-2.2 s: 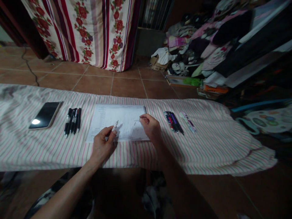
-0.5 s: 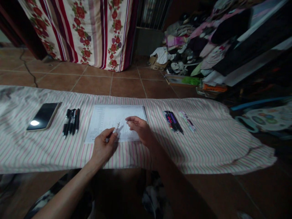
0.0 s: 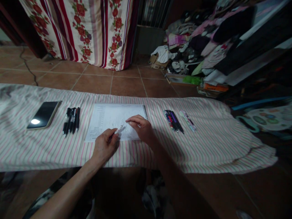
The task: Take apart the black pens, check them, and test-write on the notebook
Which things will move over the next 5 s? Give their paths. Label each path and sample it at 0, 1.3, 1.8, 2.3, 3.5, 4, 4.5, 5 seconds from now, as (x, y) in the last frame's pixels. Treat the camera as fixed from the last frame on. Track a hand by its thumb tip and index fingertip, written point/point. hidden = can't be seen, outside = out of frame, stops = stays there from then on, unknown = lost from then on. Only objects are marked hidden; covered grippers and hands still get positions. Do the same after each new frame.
right hand: (131, 122)/(126, 123) (129, 124)/(125, 126) (129, 125)/(125, 126) (127, 127)/(124, 127) (127, 127)/(123, 119) (142, 119)/(138, 117) (135, 120)/(134, 120) (129, 119)/(128, 116)

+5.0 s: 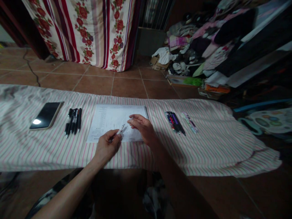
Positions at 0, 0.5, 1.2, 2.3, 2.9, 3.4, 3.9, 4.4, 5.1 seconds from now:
left hand: (121, 135)/(121, 132) (121, 135)/(122, 132) (121, 136)/(122, 133) (120, 138)/(123, 136) (119, 140)/(122, 138) (118, 140)/(122, 139) (117, 139)/(120, 139) (117, 140)/(120, 138) (117, 139)/(119, 135)
right hand: (131, 121)/(130, 118) (130, 123)/(128, 121) (128, 125)/(126, 124) (127, 131)/(127, 132) (127, 128)/(124, 130) (125, 132)/(125, 136) (126, 131)/(122, 130) (125, 133)/(124, 134) (125, 130)/(123, 132)

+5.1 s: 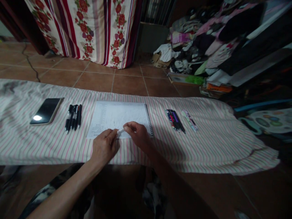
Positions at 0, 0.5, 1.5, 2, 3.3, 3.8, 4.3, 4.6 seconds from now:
white pen: (119, 132) (109, 129) (112, 129) (119, 126) (116, 116) (117, 117) (116, 116) (118, 113)
left hand: (117, 136)/(119, 132) (108, 123)/(111, 119) (110, 123)/(113, 121) (116, 122)/(125, 117) (118, 137)/(121, 137) stops
right hand: (125, 127)/(124, 128) (114, 148)/(115, 119) (114, 146)/(119, 118) (118, 134)/(119, 118) (115, 115)/(113, 115) (115, 116)/(113, 115) (114, 116)/(112, 115) (118, 112)/(116, 110)

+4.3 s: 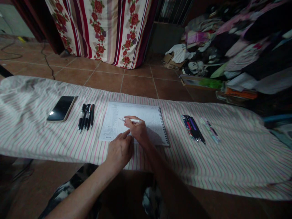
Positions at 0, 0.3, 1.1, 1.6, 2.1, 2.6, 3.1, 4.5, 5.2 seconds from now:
white pen: (133, 120) (136, 118) (210, 124) (235, 134) (216, 132) (217, 132) stops
slim black pen: (93, 115) (93, 115) (93, 115) (93, 115) (93, 115) (93, 115) (91, 115) (99, 115) (117, 113)
left hand: (131, 142)/(133, 140) (131, 141)/(133, 141) (132, 143)/(132, 140) (135, 147)/(134, 141) (137, 149)/(138, 143) (131, 145)/(133, 139) (86, 123)/(88, 121) (94, 122)/(91, 116) (119, 125)/(121, 120)
right hand: (127, 118)/(124, 118) (132, 116)/(129, 113) (209, 124)/(202, 122) (236, 135)/(238, 132) (218, 130)/(215, 130) (210, 124)/(205, 120) (135, 136)/(131, 132) (134, 133)/(129, 130) (133, 131)/(127, 127)

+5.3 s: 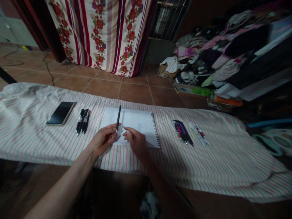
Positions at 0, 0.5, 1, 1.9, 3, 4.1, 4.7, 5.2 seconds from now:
slim black pen: (118, 119) (132, 130) (119, 123) (118, 128) (126, 133) stops
silver pen tip cone: hidden (125, 145) (128, 136) (133, 126) hidden (133, 128) stops
left hand: (117, 130)/(120, 125) (129, 141)/(134, 138) (125, 130)/(124, 128) (125, 129)/(125, 125) (126, 135)/(128, 134) stops
right hand: (128, 132)/(123, 129) (134, 126)/(128, 127) (135, 125)/(129, 126) (135, 125)/(132, 127) (134, 127)/(132, 128) (134, 127)/(132, 123) (133, 127)/(131, 129) (137, 125)/(133, 125)

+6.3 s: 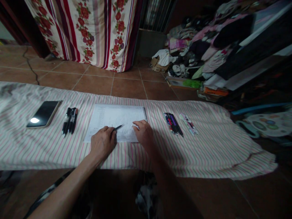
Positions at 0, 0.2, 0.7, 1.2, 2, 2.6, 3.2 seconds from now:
slim black pen: (116, 128) (116, 129) (117, 130) (115, 130) (101, 131) (109, 133) (110, 131)
left hand: (115, 132)/(114, 133) (115, 132)/(114, 133) (116, 132)/(115, 133) (114, 133)/(114, 132) (98, 133)/(99, 132) (108, 136)/(107, 135) (109, 133)/(108, 135)
right hand: (135, 126)/(133, 123) (136, 126)/(133, 122) (127, 128)/(123, 125) (129, 127)/(125, 127) (136, 123)/(133, 122) (127, 124)/(124, 122) (127, 122)/(124, 120)

